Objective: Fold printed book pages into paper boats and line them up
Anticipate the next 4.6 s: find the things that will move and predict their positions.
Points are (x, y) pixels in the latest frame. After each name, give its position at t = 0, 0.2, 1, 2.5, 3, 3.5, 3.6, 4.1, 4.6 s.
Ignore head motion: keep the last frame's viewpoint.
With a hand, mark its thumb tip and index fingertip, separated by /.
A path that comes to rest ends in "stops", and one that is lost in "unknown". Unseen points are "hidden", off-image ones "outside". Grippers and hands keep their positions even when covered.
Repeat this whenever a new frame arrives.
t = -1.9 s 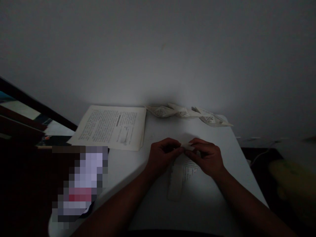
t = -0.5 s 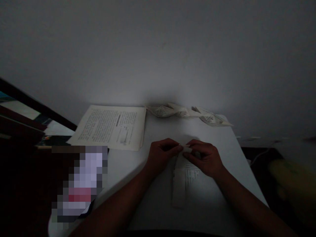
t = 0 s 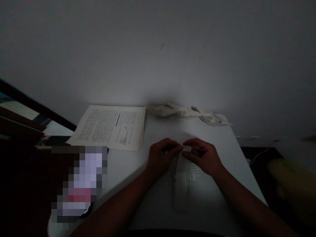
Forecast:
partly folded printed book page: (185, 176) (186, 177) (188, 175) (201, 150) (194, 157) (187, 167) (185, 165) (180, 157) (177, 149)
left hand: (182, 149)/(179, 151) (182, 149)/(180, 151) (184, 152)/(183, 156) (184, 155)/(178, 164) (183, 151)/(177, 155) (183, 150)/(182, 155) (182, 148)/(182, 153) (176, 142)/(176, 148) (171, 137)/(171, 143)
right hand: (183, 154)/(184, 148) (183, 154)/(185, 157) (186, 152)/(187, 156) (212, 129)/(213, 130) (203, 134)/(203, 138) (190, 142)/(189, 147) (189, 143)/(190, 149) (186, 147)/(185, 150) (187, 145)/(186, 150)

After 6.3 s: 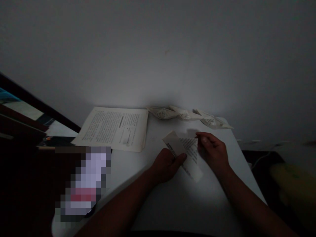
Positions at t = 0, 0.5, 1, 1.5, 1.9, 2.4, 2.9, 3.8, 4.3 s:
partly folded printed book page: (186, 151) (190, 153) (184, 149) (184, 148) (182, 145) (184, 146) (185, 145) (185, 144) (186, 148)
right hand: (199, 139)/(196, 137) (194, 143)/(195, 141) (194, 147)/(191, 146) (190, 147)/(189, 147) (188, 151)/(188, 149) (193, 147)/(194, 149) (201, 149)/(202, 152) (196, 144)/(200, 143) (192, 145)/(196, 141)

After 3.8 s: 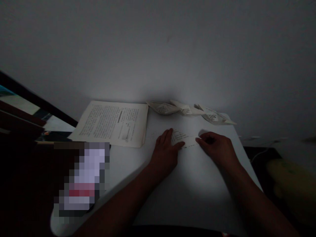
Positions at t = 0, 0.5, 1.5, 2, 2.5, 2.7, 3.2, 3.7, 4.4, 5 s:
partly folded printed book page: (186, 140) (186, 143) (189, 150) (192, 153) (190, 159) (191, 158) (189, 160) (188, 157) (190, 154) (192, 154)
left hand: (175, 150)/(184, 144) (177, 153)/(186, 148) (179, 161)/(192, 159) (179, 163)/(193, 163) (182, 159)/(189, 150) (184, 158)/(187, 145) (183, 152)/(183, 152) (182, 150)/(181, 153) (178, 150)/(177, 151) (183, 157)/(180, 153)
right hand: (197, 140)/(201, 138) (193, 140)/(197, 137) (189, 140)/(193, 137) (188, 138)/(192, 135) (187, 145)/(186, 140) (187, 146)/(188, 143) (189, 151)/(187, 151) (194, 151)/(191, 150) (197, 145)/(197, 145) (197, 143)/(196, 142)

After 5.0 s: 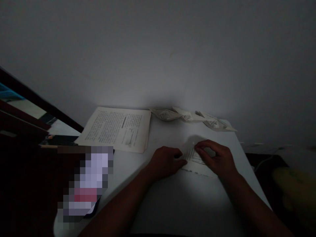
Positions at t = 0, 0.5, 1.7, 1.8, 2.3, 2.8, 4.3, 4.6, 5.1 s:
partly folded printed book page: (194, 160) (191, 152) (194, 145) (194, 145) (190, 149) (191, 145) (193, 143) stops
left hand: (185, 163)/(182, 159) (183, 155)/(181, 158) (177, 154)/(180, 145) (177, 154)/(180, 145) (176, 156)/(181, 147) (171, 151)/(179, 145) (175, 148)/(177, 145) (171, 147)/(176, 143) (171, 146)/(176, 144)
right hand: (198, 149)/(198, 148) (198, 147)/(198, 141) (214, 147)/(205, 147) (214, 149)/(204, 150) (200, 155)/(190, 154) (188, 157)/(179, 151) (181, 152)/(180, 150) (181, 154)/(181, 152) (177, 150)/(182, 152)

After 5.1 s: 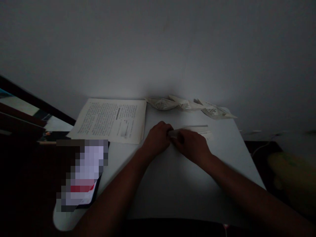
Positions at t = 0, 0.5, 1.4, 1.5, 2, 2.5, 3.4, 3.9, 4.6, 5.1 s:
partly folded printed book page: (190, 130) (188, 134) (185, 135) (183, 133) (172, 125) (164, 125) (164, 129) (165, 133) (164, 133) (177, 128)
left hand: (168, 136)/(173, 134) (167, 137)/(174, 135) (162, 128)/(159, 122) (160, 125)/(156, 117) (183, 143)/(183, 140) (176, 135)/(172, 147) (180, 138)/(177, 149) (186, 143)/(187, 150) (181, 144)/(180, 153) (176, 153)/(181, 156)
right hand: (175, 140)/(180, 141) (184, 146)/(186, 150) (202, 129)/(208, 121) (202, 130)/(207, 123) (195, 132)/(194, 132) (191, 138)/(187, 142) (186, 143)/(186, 144) (187, 142)/(199, 141) (189, 142)/(192, 133) (205, 130)/(202, 124)

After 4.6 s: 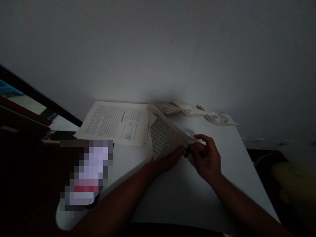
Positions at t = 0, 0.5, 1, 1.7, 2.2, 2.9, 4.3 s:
partly folded printed book page: (167, 136) (180, 132) (188, 132) (186, 129) (187, 126) (189, 127) (196, 129)
left hand: (183, 148)/(182, 157) (179, 157)/(183, 160) (179, 144)/(177, 148) (171, 132)/(167, 132) (170, 132)/(168, 134) (169, 129)/(162, 128) (179, 138)/(178, 143)
right hand: (191, 146)/(195, 138) (207, 136)/(205, 130) (214, 136)/(215, 129) (207, 137)/(203, 138) (211, 135)/(208, 142) (208, 135)/(213, 140) (215, 131)/(222, 140)

